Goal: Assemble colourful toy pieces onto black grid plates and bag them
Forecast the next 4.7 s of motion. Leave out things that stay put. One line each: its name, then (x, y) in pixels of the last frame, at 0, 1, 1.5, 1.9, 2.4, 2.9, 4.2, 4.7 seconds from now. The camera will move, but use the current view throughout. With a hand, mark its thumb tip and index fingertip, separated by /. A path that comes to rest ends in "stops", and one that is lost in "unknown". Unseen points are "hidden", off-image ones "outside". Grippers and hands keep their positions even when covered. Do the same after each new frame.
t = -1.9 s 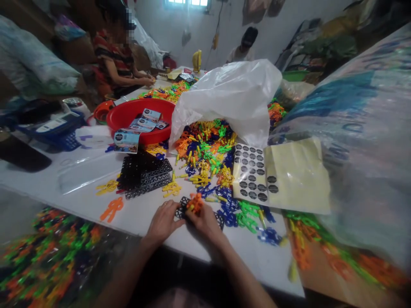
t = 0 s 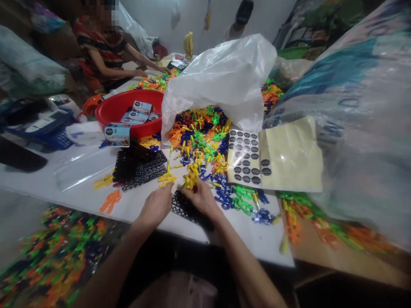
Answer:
black grid plate: (191, 210) (190, 221) (189, 208) (188, 211) (190, 209) (184, 219) (189, 210) (188, 204)
yellow toy figure: (191, 176) (166, 196) hidden hidden hidden hidden hidden hidden
yellow toy figure: hidden hidden (197, 155) (187, 172) (181, 182) (168, 185) (182, 204) (167, 198)
left hand: (170, 194)/(172, 186) (165, 202)/(166, 190) (165, 192)/(166, 183) (167, 186)/(169, 180) (167, 189)/(168, 183) (163, 190)/(162, 180) (163, 185)/(170, 178) (177, 193)/(168, 178)
right hand: (184, 191)/(183, 186) (171, 166)/(168, 167) (194, 163)/(197, 158) (181, 182)/(184, 177) (174, 191)/(174, 188) (174, 194)/(173, 189) (169, 209)/(170, 204) (171, 208)/(168, 203)

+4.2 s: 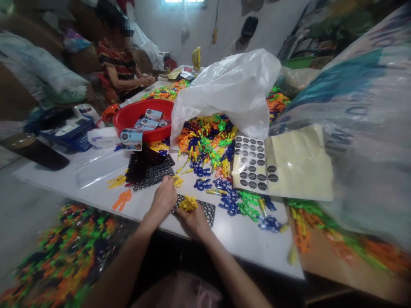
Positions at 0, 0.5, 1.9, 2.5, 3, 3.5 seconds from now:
black grid plate: (195, 210) (194, 204) (198, 215) (197, 219) stops
yellow toy figure: (188, 204) (174, 198) (178, 190) (177, 188) (176, 193) (174, 198)
blue toy figure: hidden hidden hidden (209, 189) (207, 186) (179, 216)
left hand: (171, 185)/(177, 179) (183, 193)/(175, 179) (185, 193)/(178, 179) (180, 193)/(179, 182) (181, 193)/(181, 187) (181, 197)/(177, 187)
right hand: (175, 207)/(176, 203) (177, 208)/(175, 204) (219, 186)/(217, 185) (213, 196)/(212, 187) (205, 195)/(206, 186) (178, 215)/(178, 208)

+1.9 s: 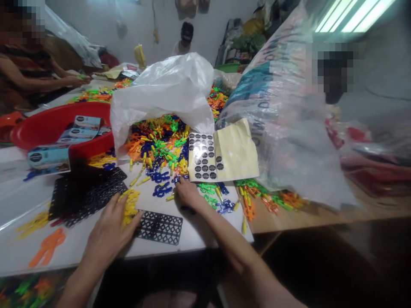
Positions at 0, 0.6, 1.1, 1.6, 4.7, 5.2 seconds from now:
black grid plate: (159, 228) (157, 233) (160, 237) (161, 234) hidden hidden
yellow toy figure: (130, 208) (129, 207) (128, 213) (126, 219) hidden hidden
blue toy figure: hidden (171, 195) (165, 194) (137, 237) hidden hidden
left hand: (139, 210)/(131, 196) (133, 211)/(131, 199) (133, 211)/(135, 203) (135, 216)/(130, 204) unknown
right hand: (179, 189)/(178, 189) (175, 201)/(173, 192) (164, 204)/(164, 193) (137, 236)/(137, 228) (184, 160)/(184, 155) (204, 145)/(204, 141)

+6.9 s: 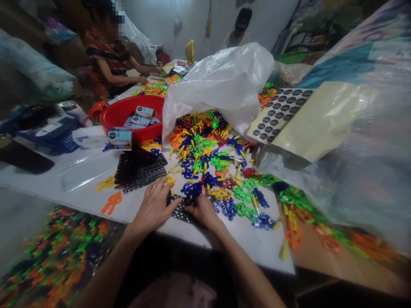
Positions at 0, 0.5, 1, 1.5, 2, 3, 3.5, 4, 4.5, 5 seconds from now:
black grid plate: (185, 211) (187, 212) (190, 215) (184, 206) (187, 203) (183, 203) (184, 201) (179, 201) (179, 205) (179, 199)
blue toy figure: (188, 186) (184, 190) (176, 194) (163, 192) hidden hidden hidden hidden hidden hidden
green toy figure: hidden hidden hidden (196, 162) (186, 202) (163, 202) (163, 202) (160, 209) (158, 217) (157, 210)
blue toy figure: hidden hidden hidden hidden hidden (205, 166) (174, 194) (159, 192) hidden hidden
green toy figure: hidden hidden hidden hidden hidden hidden hidden (218, 159) (179, 190) (162, 184)
left hand: (180, 194)/(175, 180) (186, 178)/(189, 163) (178, 193)/(171, 181) (166, 190)/(162, 182) (169, 190)/(172, 183) (169, 195)/(169, 182) (173, 198)/(168, 180) (165, 193)/(166, 185) (166, 185)/(168, 181) (165, 184)/(166, 177)

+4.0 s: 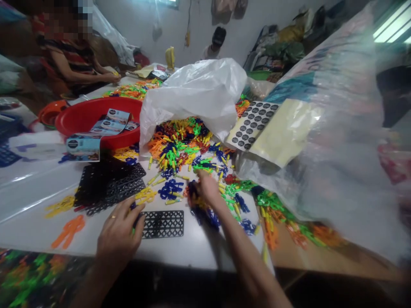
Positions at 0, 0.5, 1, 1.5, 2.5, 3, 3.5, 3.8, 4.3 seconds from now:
black grid plate: (161, 224) (160, 229) (160, 221) (159, 230) (160, 231) (158, 231) (156, 225) (159, 226) (154, 230)
green toy figure: (137, 238) (134, 248) (133, 239) (133, 248) (130, 250) (129, 249) stops
green toy figure: (201, 171) (160, 210) (139, 204) hidden hidden hidden hidden hidden hidden
green toy figure: hidden hidden hidden (172, 157) (148, 235) (138, 220) (136, 215) (137, 236) (132, 243)
orange toy figure: hidden hidden hidden hidden hidden hidden (162, 180) (157, 212) hidden
left hand: (144, 216)/(145, 205) (144, 206)/(147, 200) (143, 204)/(144, 196) (140, 207)/(143, 201) (140, 207)/(145, 204) (138, 223)/(143, 208) (145, 214)/(144, 200) (143, 210)/(146, 204) (140, 209)/(140, 202)
right hand: (193, 185)/(190, 176) (154, 214)/(153, 216) (144, 217)/(140, 212) (174, 167)/(171, 164) (144, 240)/(145, 238) (151, 214)/(151, 211) (160, 196)/(164, 187) (146, 227)/(146, 225) (146, 216)/(144, 214)

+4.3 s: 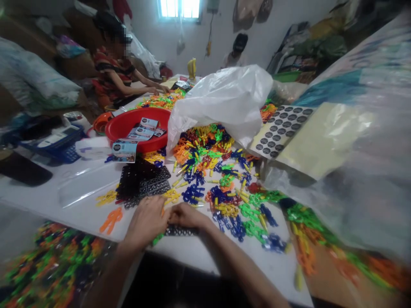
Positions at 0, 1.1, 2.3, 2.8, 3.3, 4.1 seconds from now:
black grid plate: (180, 227) (182, 225) (178, 224) (180, 217) (179, 226) (176, 226)
orange toy figure: hidden hidden (178, 152) (177, 152) (167, 169) (136, 224)
left hand: (167, 205)/(166, 199) (171, 205)/(172, 198) (167, 204)/(170, 199) (167, 205)/(170, 199) (172, 201)/(173, 197) (175, 219)/(173, 204)
right hand: (170, 212)/(168, 210) (184, 205)/(187, 196) (174, 173)/(172, 174) (185, 151)/(182, 150) unknown

